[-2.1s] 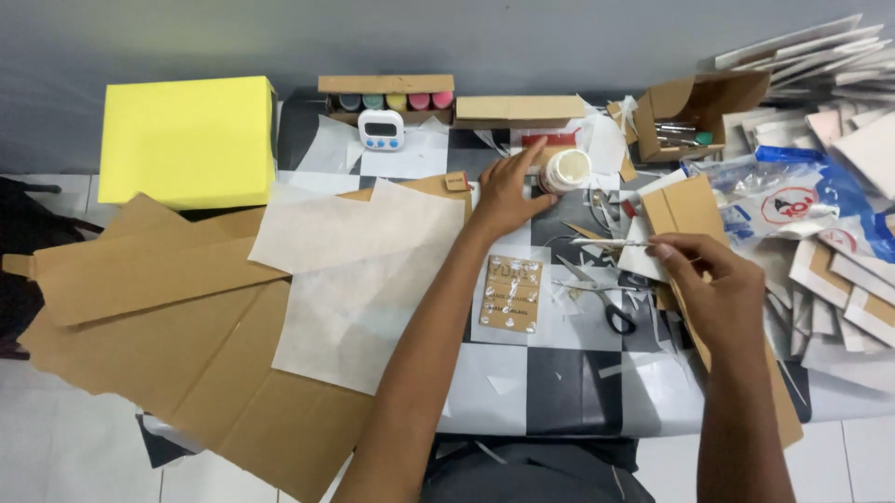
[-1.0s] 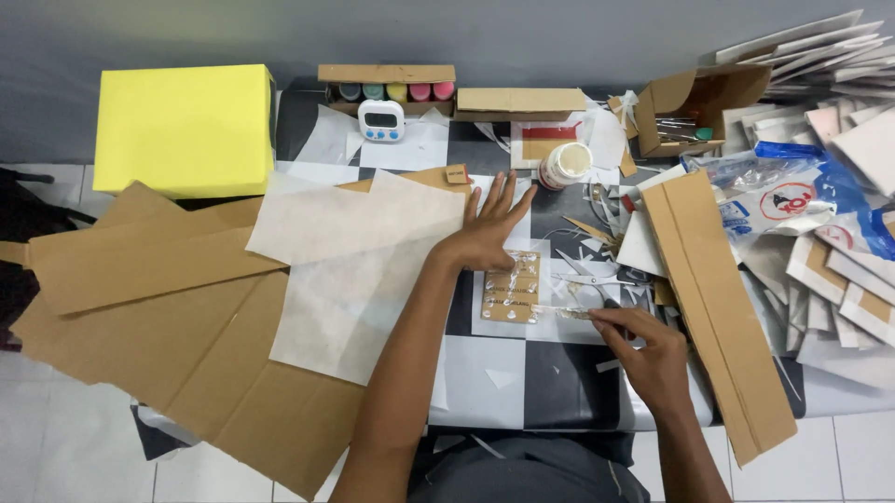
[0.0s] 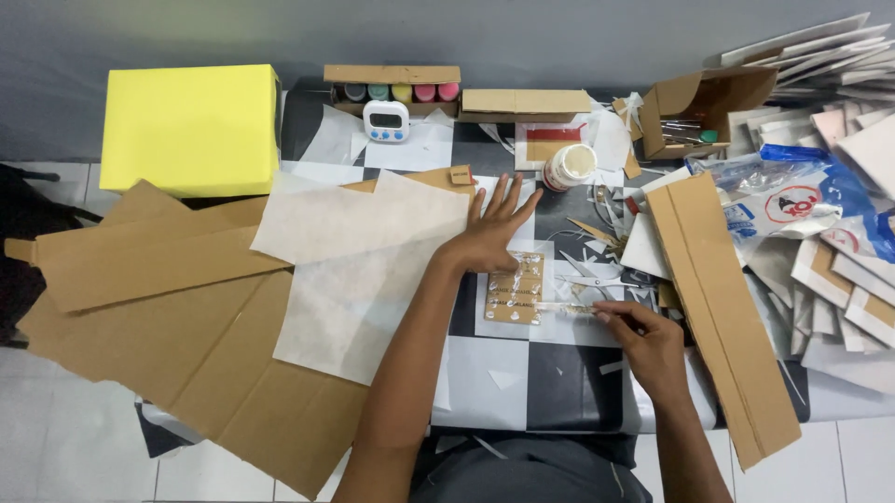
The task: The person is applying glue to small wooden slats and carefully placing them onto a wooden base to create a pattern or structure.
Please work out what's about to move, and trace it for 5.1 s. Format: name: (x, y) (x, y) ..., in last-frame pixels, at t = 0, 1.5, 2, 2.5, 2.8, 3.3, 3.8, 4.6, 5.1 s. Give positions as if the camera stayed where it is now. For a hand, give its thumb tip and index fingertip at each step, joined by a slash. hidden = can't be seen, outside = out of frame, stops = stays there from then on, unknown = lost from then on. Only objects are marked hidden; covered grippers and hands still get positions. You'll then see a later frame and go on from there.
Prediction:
flat glue applicator stick: (571, 307) (567, 276) (591, 239) (589, 169) stops
left hand: (512, 268)/(540, 191) (512, 266)/(542, 193) (515, 269)/(540, 195) (540, 229)/(533, 187) (506, 191)/(511, 208) (483, 299)/(497, 282) (482, 298)/(495, 282) (485, 286)/(479, 284) (487, 287)/(483, 289)
right hand: (600, 314)/(595, 302) (595, 289)/(594, 273) (622, 261)/(625, 248) (613, 164)/(594, 156) (557, 289)/(556, 254) (539, 327)/(536, 254) (534, 326)/(531, 258) (532, 325)/(529, 259) (532, 326)/(527, 264)

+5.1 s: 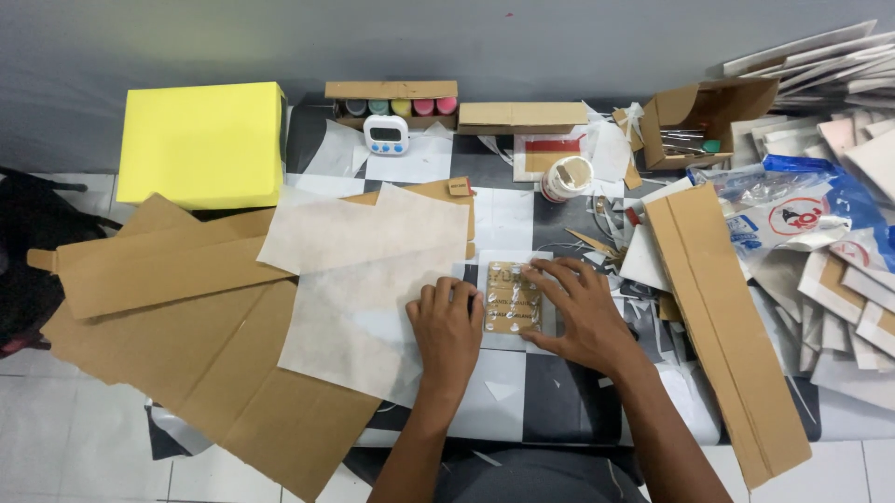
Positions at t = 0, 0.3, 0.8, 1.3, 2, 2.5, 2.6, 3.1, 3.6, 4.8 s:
left hand: (479, 295)/(475, 297) (479, 295)/(475, 299) (484, 295)/(480, 300) (493, 297)/(488, 301) (514, 301)/(507, 284) (498, 303)/(505, 288) (498, 303)/(505, 289) (496, 303)/(506, 290) (496, 304)/(503, 293) (502, 301)/(512, 273)
right hand: (525, 334)/(520, 273) (526, 333)/(518, 274) (525, 335)/(520, 276) (527, 334)/(520, 276) (527, 333)/(519, 275) (520, 330)/(521, 270) (529, 295)/(525, 256) (524, 263)/(517, 249) (524, 271)/(520, 265) (538, 289)/(522, 279)

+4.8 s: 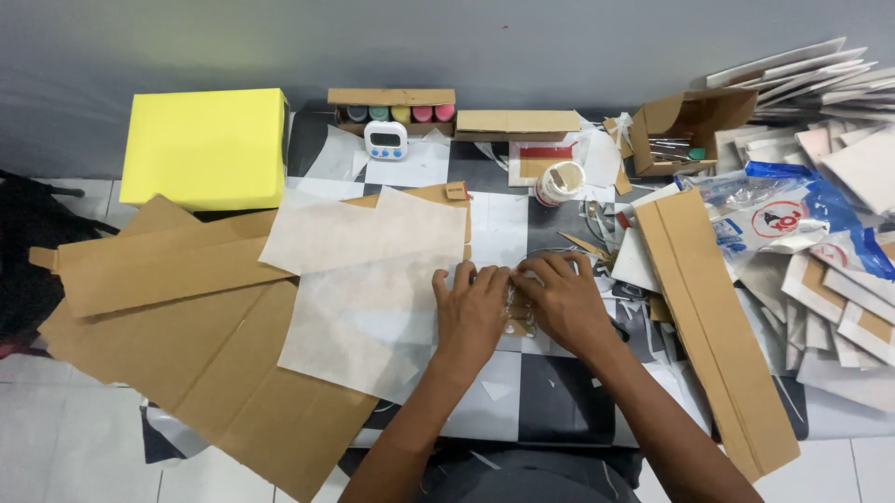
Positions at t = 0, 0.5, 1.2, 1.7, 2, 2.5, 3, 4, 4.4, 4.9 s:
right hand: (532, 290)/(517, 280) (547, 284)/(530, 281) (597, 259)/(594, 269) (524, 297)/(517, 289) (523, 294)/(516, 292) (521, 307)/(515, 308) (520, 311)/(517, 309) (508, 325)/(509, 324) (503, 333)/(503, 332) (611, 203)/(613, 198)

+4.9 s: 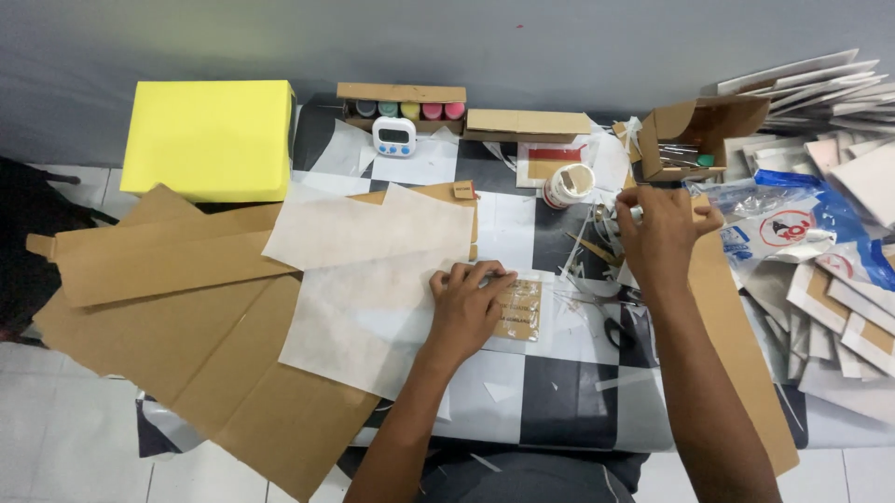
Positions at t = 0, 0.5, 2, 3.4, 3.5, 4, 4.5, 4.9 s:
crumpled white tissue: (606, 159) (601, 154) (533, 284) (520, 304) (561, 276) (612, 144) stops
right hand: (621, 207)/(624, 202) (621, 150)/(613, 141) (517, 308)/(509, 310) (528, 307)/(515, 314) (578, 266)/(565, 264) (564, 254)/(545, 251) (541, 288)/(528, 286) (549, 283)/(532, 285)

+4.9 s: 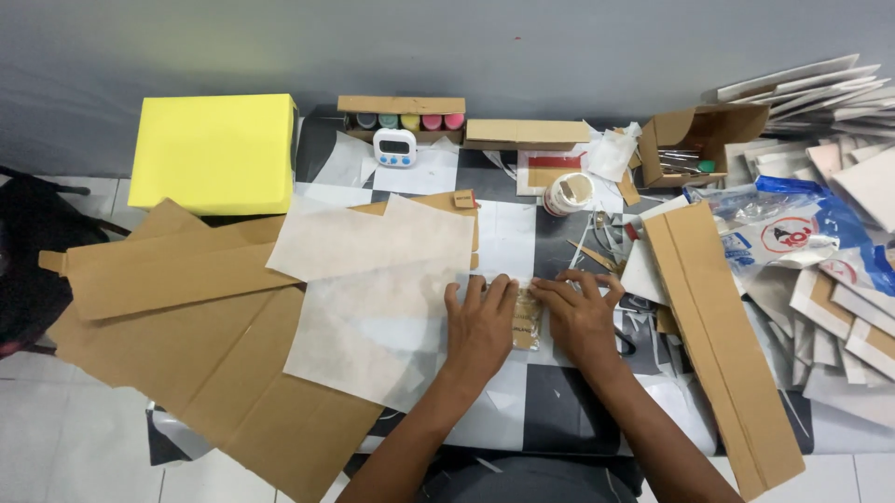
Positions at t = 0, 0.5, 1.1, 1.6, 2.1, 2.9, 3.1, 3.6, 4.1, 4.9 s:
small cardboard panel on white backing: (520, 319) (524, 323) (517, 309) (495, 326) (509, 315) (518, 306) stops
flat glue applicator stick: (566, 190) (566, 190) (566, 190) (566, 190) (566, 190) (563, 189) (574, 189) (579, 191) (602, 188) (551, 291)
left hand: (502, 303)/(516, 287) (509, 286)/(514, 281) (481, 310)/(477, 305) (471, 353)/(465, 319) (455, 330)/(443, 304) (562, 234)/(542, 171) (574, 225)/(564, 171) (574, 226)/(564, 177) (571, 226)/(565, 181) (518, 250)/(521, 218)
right hand: (550, 293)/(532, 294) (542, 354)/(519, 347) (545, 332)/(570, 280) (519, 342)/(521, 270) (525, 313)/(515, 292) (562, 184)/(562, 179) (574, 186)/(571, 182) (579, 187)/(580, 187) (629, 179)/(633, 172) (577, 316)/(577, 309)

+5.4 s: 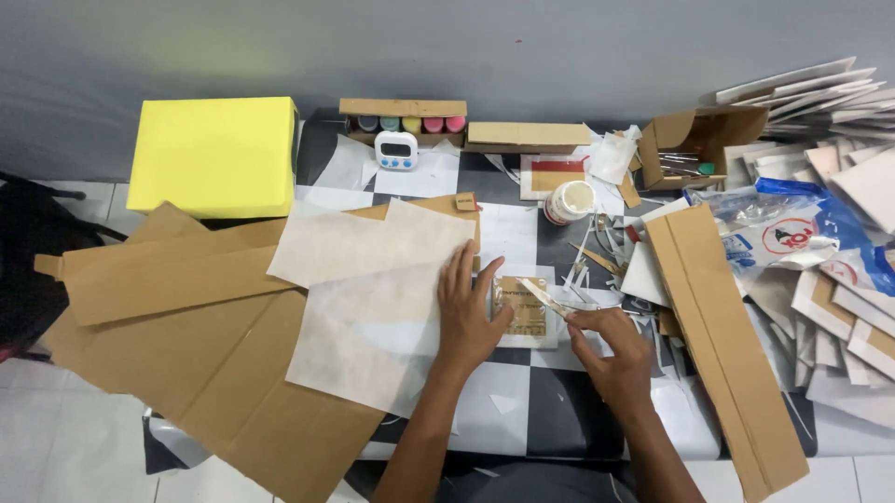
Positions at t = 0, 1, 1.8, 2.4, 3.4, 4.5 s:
flat glue applicator stick: (548, 299) (543, 301) (563, 305) (525, 302) (539, 298) (528, 296)
right hand: (570, 329)/(569, 321) (566, 337)/(566, 329) (580, 336)/(581, 334) (545, 335)/(547, 325) (564, 331)/(562, 326) (551, 311)/(549, 305)

